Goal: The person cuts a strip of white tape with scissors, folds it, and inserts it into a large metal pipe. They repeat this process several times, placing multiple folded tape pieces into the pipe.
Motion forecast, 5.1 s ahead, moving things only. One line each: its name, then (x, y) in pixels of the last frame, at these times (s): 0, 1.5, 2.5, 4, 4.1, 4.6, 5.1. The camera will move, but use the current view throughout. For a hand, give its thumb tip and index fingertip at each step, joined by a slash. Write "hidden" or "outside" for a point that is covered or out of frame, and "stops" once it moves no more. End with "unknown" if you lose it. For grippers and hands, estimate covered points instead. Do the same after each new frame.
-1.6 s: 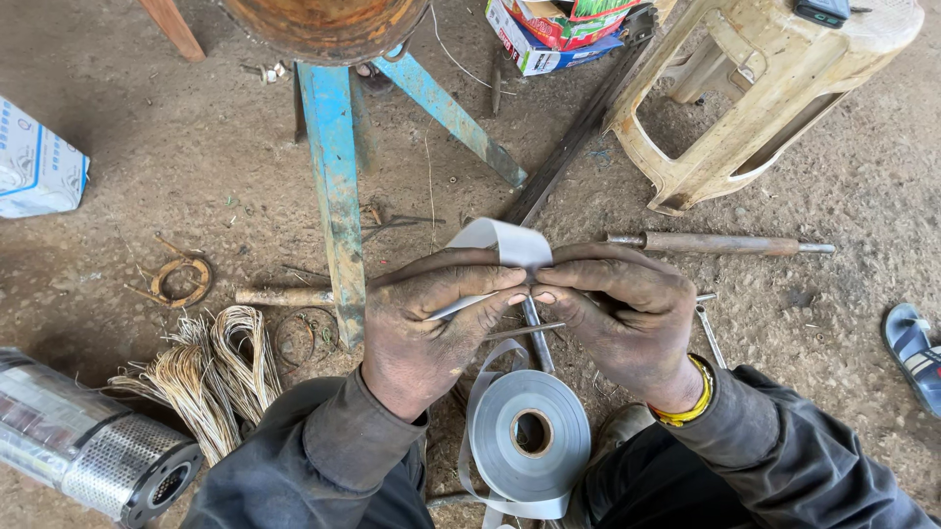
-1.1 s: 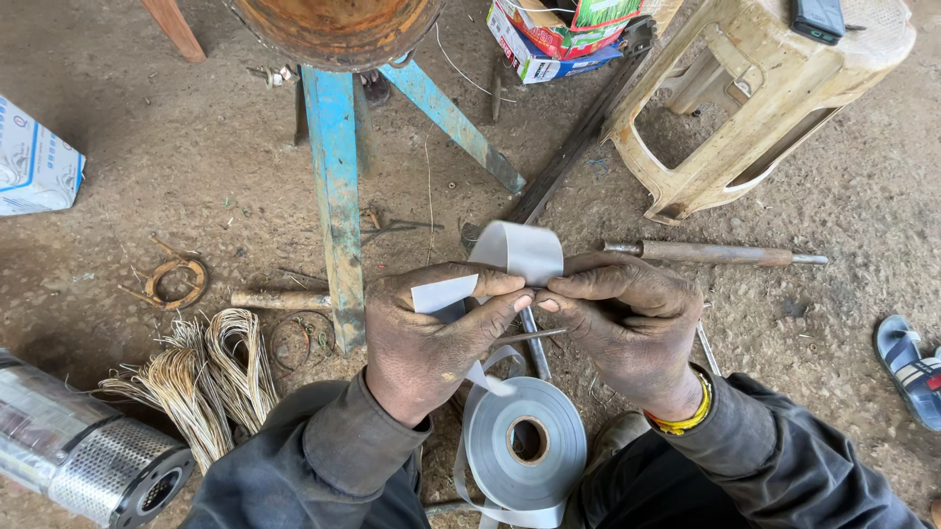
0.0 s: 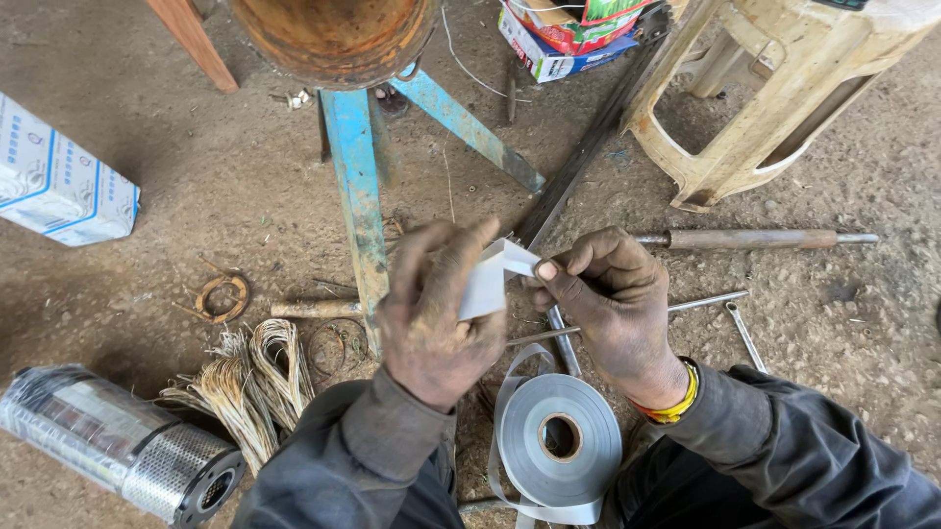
translucent white tape strip: (515, 257) (429, 247) hidden outside outside outside outside
translucent white tape strip: (482, 291) (373, 239) (339, 240) (360, 237) (356, 238) (347, 241) (368, 234)
left hand: (499, 278)/(485, 217) (407, 251)/(410, 236) (368, 245)/(361, 228) (379, 252)/(380, 227) (378, 252)/(375, 228) (385, 253)/(385, 233) (403, 244)/(401, 225)
right hand: (552, 273)/(570, 267) (385, 159)/(390, 119) outside (351, 23)/(359, 12) (353, 20)/(366, 13) (368, 67)/(369, 59) (352, 57)/(362, 51)

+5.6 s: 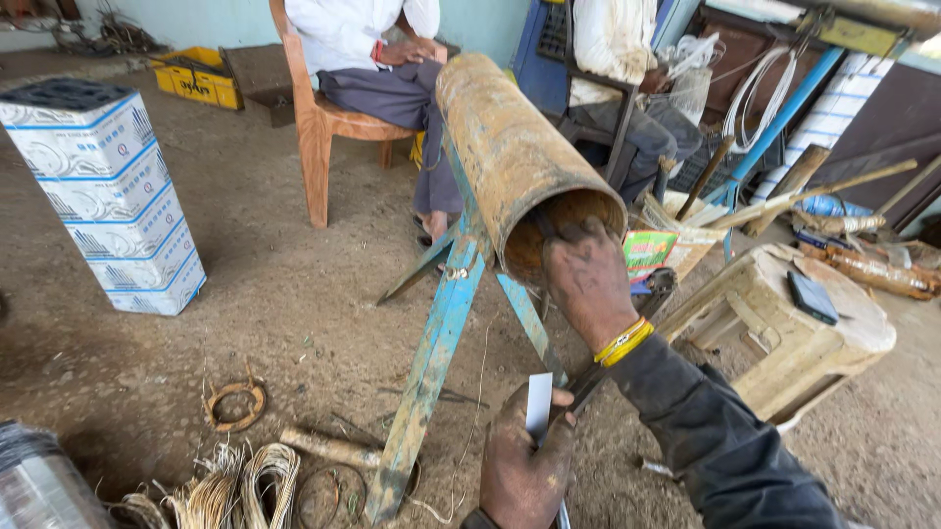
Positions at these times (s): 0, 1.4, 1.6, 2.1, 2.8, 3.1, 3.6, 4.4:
translucent white tape strip: hidden hidden hidden hidden (572, 409) (631, 429) (756, 419) (651, 420)
translucent white tape strip: (538, 404) (535, 407) (533, 406) (534, 408) (569, 431) (610, 526) (625, 498) (625, 474)
left hand: (564, 418)/(565, 400) (570, 423)/(572, 413) (568, 425)/(573, 415) (569, 423)/(570, 415) (569, 424)/(597, 440) (639, 462)/(648, 453) (649, 515)/(641, 520) (650, 479)/(653, 457)
right hand: (552, 257)/(558, 260) (540, 246)/(540, 248) (536, 239)/(536, 239) (531, 231)/(533, 231) (600, 407)/(583, 392) (646, 442)/(633, 425) (824, 374)/(813, 374) (673, 485)/(659, 460)

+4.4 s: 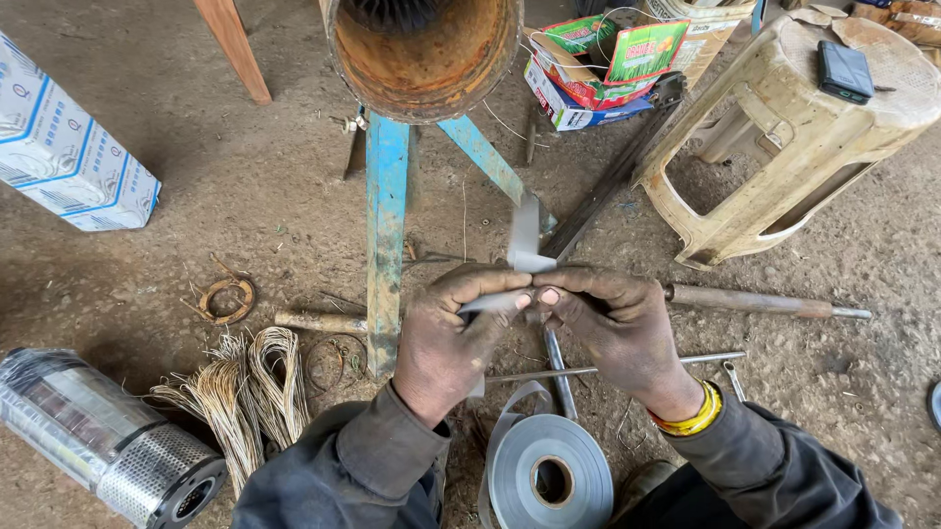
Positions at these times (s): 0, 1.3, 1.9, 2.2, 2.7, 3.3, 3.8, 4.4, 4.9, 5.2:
translucent white tape strip: (526, 242) (526, 272) (525, 276) (533, 283) (533, 283) (524, 283) (522, 291) (533, 296) (525, 301) (510, 336)
translucent white tape strip: (493, 303) (453, 290) (480, 328) (477, 349) (475, 362) (473, 307) (464, 302) (476, 315) (468, 307) (446, 298)
left hand: (519, 303)/(524, 281) (507, 301)/(484, 240) (518, 323)/(515, 298) (526, 330)/(519, 309) (521, 335)/(518, 319) (531, 317)/(478, 237) (508, 316)/(476, 238) (527, 340)/(512, 261) (517, 331)/(502, 257) (497, 316)/(473, 249)
right hand: (552, 304)/(539, 282) (556, 301)/(572, 296) (540, 320)/(539, 298) (543, 329)/(549, 306) (551, 336)/(556, 319) (554, 313)/(566, 302) (546, 321)/(567, 307) (551, 309)/(565, 286) (548, 306)/(551, 274) (544, 330)/(541, 286)

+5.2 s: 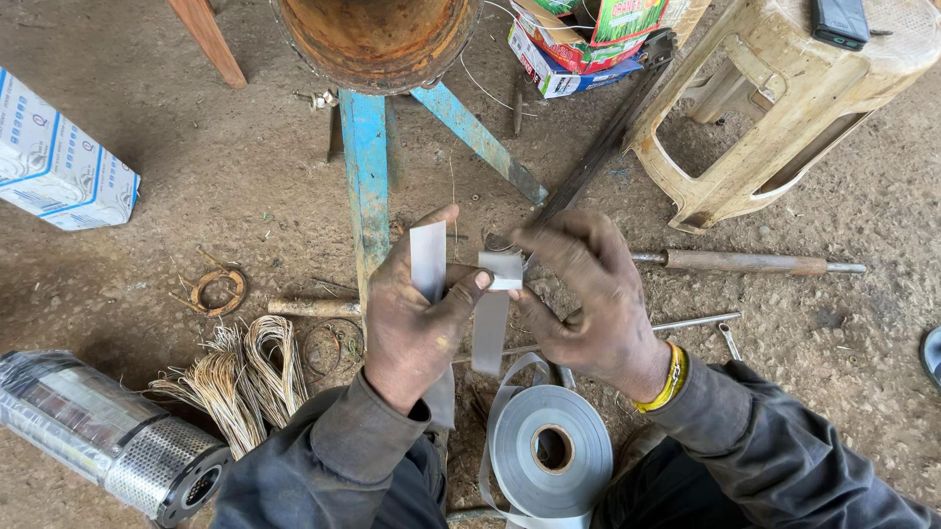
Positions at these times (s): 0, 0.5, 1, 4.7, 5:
translucent white tape strip: (496, 298) (503, 303) (512, 313) (406, 134) (410, 114)
translucent white tape strip: (428, 264) (453, 272) (446, 269) (344, 249) (360, 242)
left hand: (481, 279)/(453, 213) (505, 303)/(501, 294) (504, 295)/(491, 286) (377, 240)/(380, 217) (384, 235)/(391, 218)
right hand: (529, 290)/(523, 244) (529, 271)/(512, 267) (524, 265)/(512, 257) (329, 14)/outside (340, 10)/(362, 6)

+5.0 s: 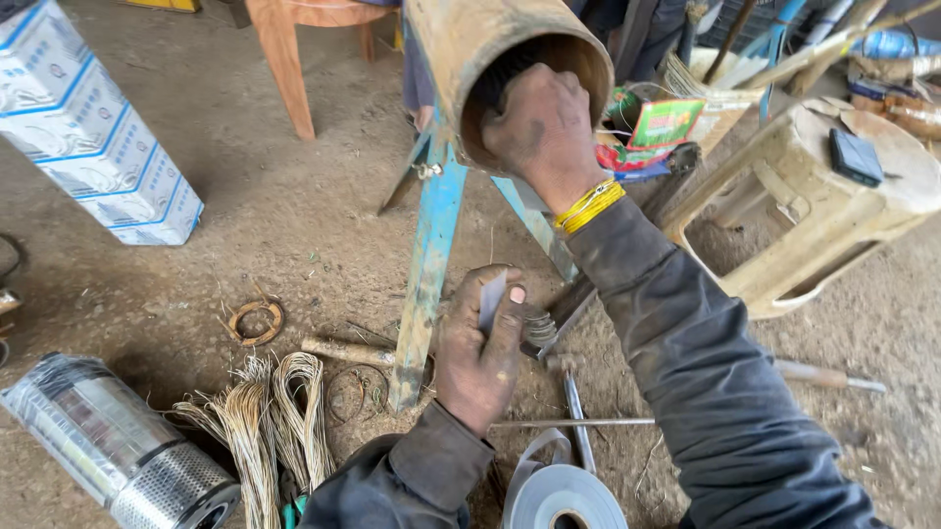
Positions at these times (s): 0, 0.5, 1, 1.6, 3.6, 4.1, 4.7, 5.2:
translucent white tape strip: (491, 300) (496, 304) (491, 304) (504, 302) (459, 297) (469, 300) (620, 354) (653, 431)
left hand: (518, 297)/(519, 282) (521, 295)/(515, 276) (521, 299)/(519, 285) (529, 296)/(527, 280) (496, 295)/(495, 300) (508, 296)/(509, 298) (609, 380)/(619, 389) (590, 471)/(555, 431)
right hand: (493, 108)/(510, 108) (484, 111)/(509, 122) (479, 122)/(512, 113) (487, 117)/(512, 121) unknown

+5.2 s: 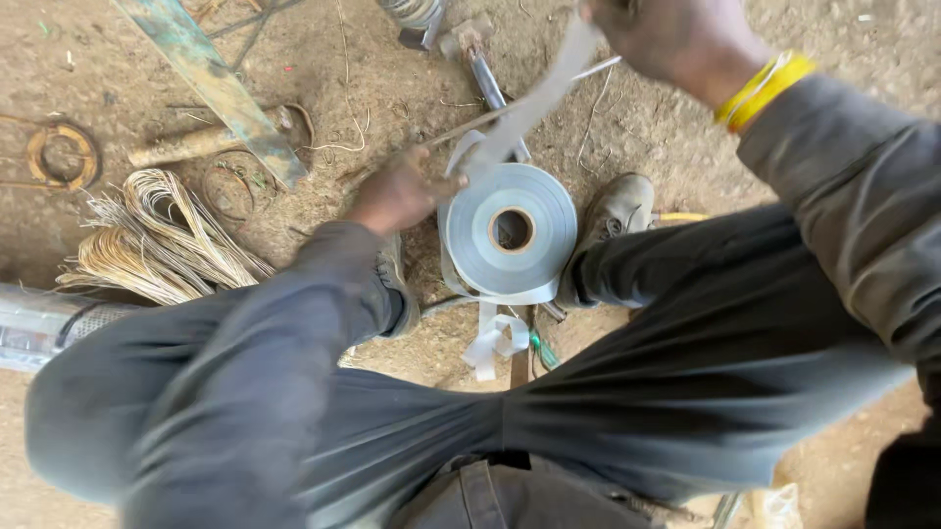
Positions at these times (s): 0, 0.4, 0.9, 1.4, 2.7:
translucent white tape strip: (532, 103) (576, 164) (564, 178) hidden hidden
left hand: (467, 186)/(423, 150) (524, 210)/(529, 151) (510, 221)/(527, 166) (509, 234)/(525, 174) (649, 397)/(653, 374)
right hand: (594, 6)/(609, 13) (587, 131)/(573, 134) (550, 146)/(549, 146) (525, 158)/(531, 155) (620, 286)/(640, 244)

